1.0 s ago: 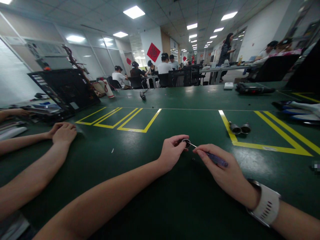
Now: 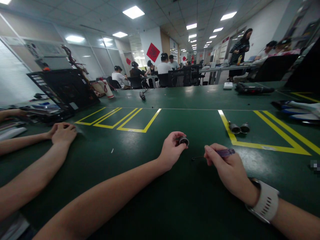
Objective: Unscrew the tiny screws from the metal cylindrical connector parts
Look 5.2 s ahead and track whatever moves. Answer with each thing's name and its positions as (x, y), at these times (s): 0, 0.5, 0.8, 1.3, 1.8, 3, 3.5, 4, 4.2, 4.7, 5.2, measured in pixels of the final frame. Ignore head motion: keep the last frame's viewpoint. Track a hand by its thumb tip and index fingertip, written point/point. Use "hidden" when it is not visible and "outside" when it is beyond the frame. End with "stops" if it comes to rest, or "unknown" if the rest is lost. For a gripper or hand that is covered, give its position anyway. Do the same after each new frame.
purple-handled screwdriver: (219, 154) (221, 151) (219, 153) (212, 156) (209, 160) (209, 164) (207, 155) (270, 124) (266, 129) (233, 131) (206, 154)
metal cylindrical connector: (183, 142) (186, 141) (187, 141) (186, 142) (185, 143) (184, 144) (195, 149) hidden hidden hidden (257, 120)
metal cylindrical connector: (234, 128) (234, 128) (234, 128) (234, 128) (234, 128) (234, 128) (234, 128) (234, 128) (234, 128) (215, 135) (198, 142)
left hand: (186, 145)/(185, 135) (189, 147)/(187, 135) (189, 146)/(185, 136) (188, 143)/(187, 138) (186, 141)/(186, 140) (186, 143)/(185, 141) (203, 160)/(200, 143) (200, 157)/(200, 146) (200, 157)/(199, 146) (200, 157)/(199, 147) (203, 171)/(203, 157)
right hand: (206, 148)/(206, 160) (205, 146)/(206, 159) (206, 149)/(201, 152) (200, 152)/(195, 154) (198, 156)/(192, 155) (198, 159)/(191, 157) (204, 153)/(198, 152) (265, 124)/(264, 122) (262, 129)/(262, 129) (223, 133)/(227, 132) (193, 157)/(197, 158)

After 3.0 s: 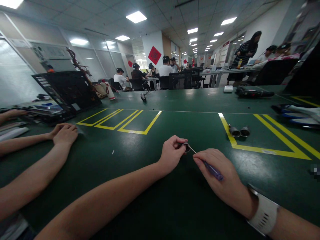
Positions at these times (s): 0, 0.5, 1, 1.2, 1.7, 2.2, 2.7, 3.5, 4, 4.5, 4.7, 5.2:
purple-handled screwdriver: (209, 167) (207, 158) (270, 128) (265, 133) (233, 134) (206, 157) (218, 146) (222, 168) (210, 158) (208, 160) (208, 158) (217, 176)
metal cylindrical connector: (185, 147) (195, 152) hidden hidden hidden (254, 124) stops
metal cylindrical connector: (234, 132) (234, 132) (234, 132) (234, 132) (215, 139) (198, 144) (183, 150) (188, 160) (184, 155) (183, 154) (184, 154) (186, 158)
left hand: (187, 146)/(185, 143) (203, 163)/(200, 146) (200, 160)/(200, 149) (200, 160)/(199, 149) (200, 160)/(199, 150) (203, 174)/(203, 160) (196, 158)/(187, 150) (189, 160)/(191, 162) (193, 157)/(188, 157) (191, 157)/(187, 157) (192, 158)/(189, 159) (191, 159)/(190, 159)
right hand: (198, 162)/(191, 160) (204, 156)/(198, 155) (265, 128)/(263, 126) (262, 133)/(262, 133) (223, 136)/(227, 135) (193, 160)/(197, 161) (222, 138)/(213, 149) (201, 157)/(204, 173) (208, 147)/(203, 158) (205, 153)/(199, 162) (207, 148)/(201, 157) (201, 165)/(199, 174)

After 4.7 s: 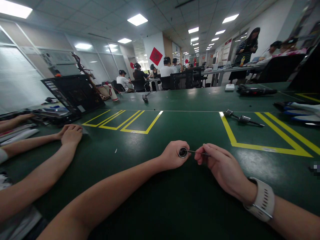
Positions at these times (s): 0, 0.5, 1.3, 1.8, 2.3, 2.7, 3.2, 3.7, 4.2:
purple-handled screwdriver: (205, 154) (213, 171) (213, 172) (210, 158) (216, 156) (219, 155) (207, 153) (188, 158) (228, 149)
metal cylindrical connector: (183, 152) (185, 155) (187, 158) (186, 158) (188, 161) (178, 146) (171, 136) (174, 141) (174, 142)
left hand: (191, 155)/(187, 156) (190, 157)/(189, 156) (189, 159)/(189, 158) (188, 158)/(189, 158) (189, 159)/(189, 160) (198, 162)/(193, 163) (182, 135)/(175, 135) (186, 143)/(181, 139) (181, 148)/(177, 136)
right hand: (204, 145)/(198, 153) (198, 161)/(196, 170) (197, 160)/(197, 172) (204, 147)/(201, 160) (208, 145)/(210, 159) (206, 141)/(215, 158) (195, 151)/(195, 155) (192, 172)/(189, 174) (215, 147)/(212, 152)

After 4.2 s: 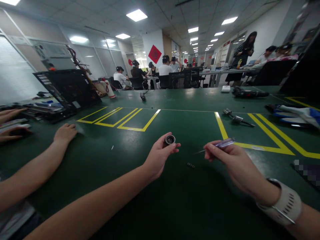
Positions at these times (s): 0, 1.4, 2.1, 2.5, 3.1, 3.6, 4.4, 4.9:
purple-handled screwdriver: (219, 145) (218, 158) (216, 162) (222, 161) (217, 162) (215, 162) (215, 163) (226, 165)
metal cylindrical connector: (170, 140) (187, 165) (187, 163) (187, 165) (182, 160) stops
left hand: (176, 145)/(173, 134) (194, 177)/(194, 159) (194, 175)/(194, 158) (193, 177)/(194, 160) (190, 170)/(188, 155) (189, 169)/(188, 155) (189, 170)/(189, 155) (185, 168)/(187, 153)
right hand: (208, 144)/(205, 148) (205, 156)/(207, 168) (201, 162)/(203, 173) (208, 160)/(209, 170) (203, 160)/(203, 169) (202, 161)/(202, 170) (201, 161)/(201, 170) (216, 164)/(211, 170)

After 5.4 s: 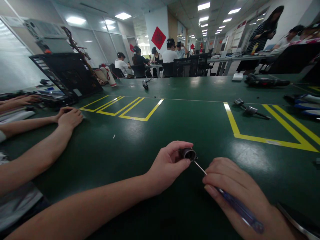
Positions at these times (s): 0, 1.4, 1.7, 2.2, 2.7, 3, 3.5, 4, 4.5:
purple-handled screwdriver: (230, 200) (216, 197) (245, 185) (228, 154) (230, 157) (228, 164) (226, 182) (225, 191) (230, 155)
metal cylindrical connector: (189, 155) (185, 152) (184, 152) (183, 153) (183, 151) (184, 149) (187, 153) (186, 155) (183, 149)
left hand: (193, 164)/(195, 147) (188, 154)/(192, 145) (187, 153)/(190, 144) (186, 153)/(189, 145) (186, 152)/(188, 143) (186, 152)/(187, 140) (191, 156)/(192, 144) (188, 153)/(193, 147) (185, 154)/(188, 140)
right hand: (210, 189)/(203, 192) (203, 186)/(195, 188) (219, 175)/(212, 176) (214, 151)/(211, 158) (213, 154)/(213, 165) (215, 160)/(213, 167) (208, 176)/(201, 176) (208, 185)/(197, 175) (216, 151)/(212, 157)

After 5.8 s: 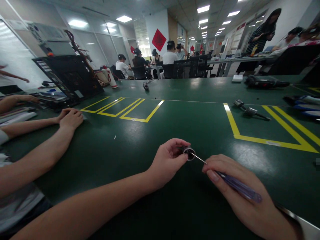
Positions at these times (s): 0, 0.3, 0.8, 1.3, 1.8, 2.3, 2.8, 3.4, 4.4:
purple-handled screwdriver: (230, 180) (226, 186) (224, 191) (206, 177) (211, 174) (217, 177) (214, 173) (225, 152) (262, 110)
metal cylindrical connector: (189, 154) (188, 157) (187, 156) (191, 166) (205, 166) (204, 162) (202, 160) (217, 144) (253, 124)
left hand: (191, 157)/(191, 146) (189, 156)/(190, 150) (187, 155)/(190, 152) (207, 176)/(201, 152) (188, 161)/(190, 144) unknown
right hand: (209, 174)/(200, 173) (207, 180)/(199, 177) (209, 184)/(199, 178) (202, 176)/(191, 166) (204, 169)/(197, 164) (213, 173)/(200, 167) (211, 174)/(201, 170) (221, 151)/(213, 148) (251, 112)/(253, 106)

